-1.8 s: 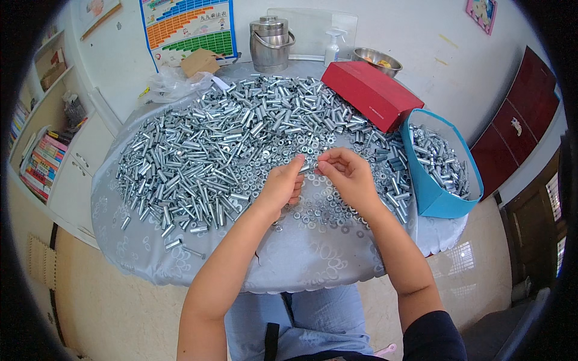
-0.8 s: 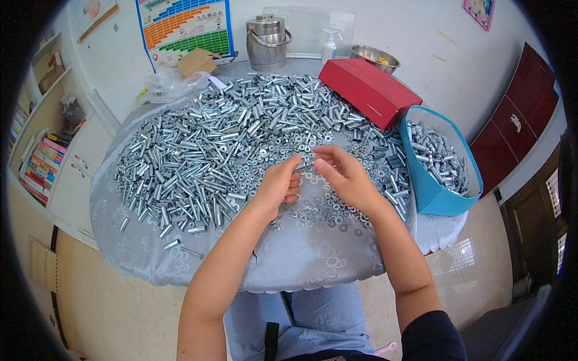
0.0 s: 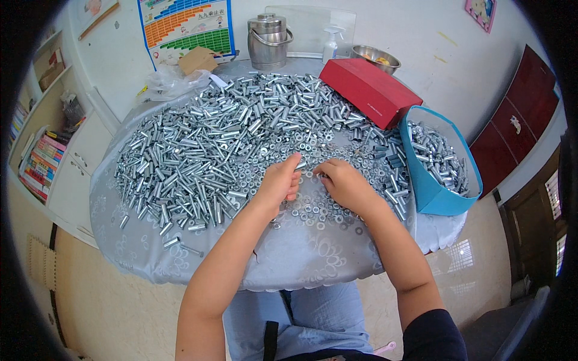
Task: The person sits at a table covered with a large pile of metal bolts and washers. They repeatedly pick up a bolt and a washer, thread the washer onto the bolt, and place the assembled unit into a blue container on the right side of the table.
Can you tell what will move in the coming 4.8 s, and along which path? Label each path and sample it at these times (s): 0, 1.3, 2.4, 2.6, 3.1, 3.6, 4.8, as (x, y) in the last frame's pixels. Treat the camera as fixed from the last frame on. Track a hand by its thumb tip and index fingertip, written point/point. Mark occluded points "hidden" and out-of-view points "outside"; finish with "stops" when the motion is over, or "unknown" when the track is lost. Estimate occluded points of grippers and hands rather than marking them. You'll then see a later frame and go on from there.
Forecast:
small metal washer: (320, 174) (310, 163) hidden hidden hidden hidden hidden
left hand: (298, 153)/(288, 177) (296, 153)/(288, 176) (299, 154)/(289, 175) (299, 154)/(297, 177) (299, 154)/(289, 177) (305, 157)/(301, 178) (302, 157)/(298, 178)
right hand: (327, 179)/(319, 173) (311, 170)/(310, 160) (313, 172)/(311, 179) (320, 160)/(310, 170) (314, 171)/(315, 162) (314, 165)/(321, 184) (310, 173)/(319, 187)

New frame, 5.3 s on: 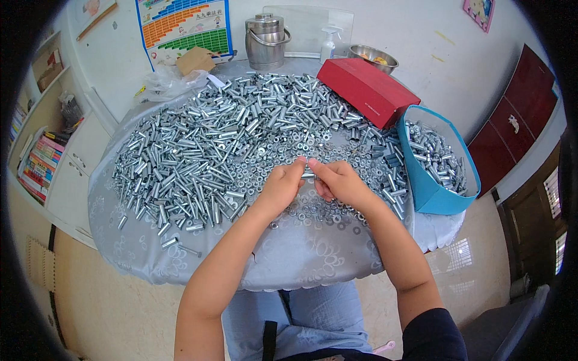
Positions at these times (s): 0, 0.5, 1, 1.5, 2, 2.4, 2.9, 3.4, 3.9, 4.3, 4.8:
silver bolt with sleeve: (307, 175) (305, 176) (337, 135) hidden hidden hidden hidden hidden hidden hidden hidden
silver metal bolt: hidden hidden hidden hidden hidden hidden hidden (233, 132) (280, 159) (286, 161) (294, 165)
silver metal sleeve: hidden hidden hidden hidden hidden hidden (366, 145) (334, 152) (319, 159) (312, 167) (312, 169)
left hand: (301, 156)/(301, 185) (302, 156)/(300, 181) (289, 144)/(302, 167) (291, 143)/(301, 167) (271, 139)/(272, 149) (227, 147)/(225, 135) (238, 158)/(227, 152) (235, 128)/(236, 134) (300, 154)/(298, 152) (299, 154)/(300, 158) (303, 161)/(301, 164)
right hand: (310, 167)/(316, 190) (308, 167)/(319, 196) (351, 131)/(342, 153) (397, 118)/(385, 113) (376, 159)/(371, 146) (380, 160)/(376, 153) (369, 153)/(368, 144) (335, 159)/(331, 147) (322, 163)/(321, 147) (312, 178)/(312, 147) (312, 177)/(313, 148)

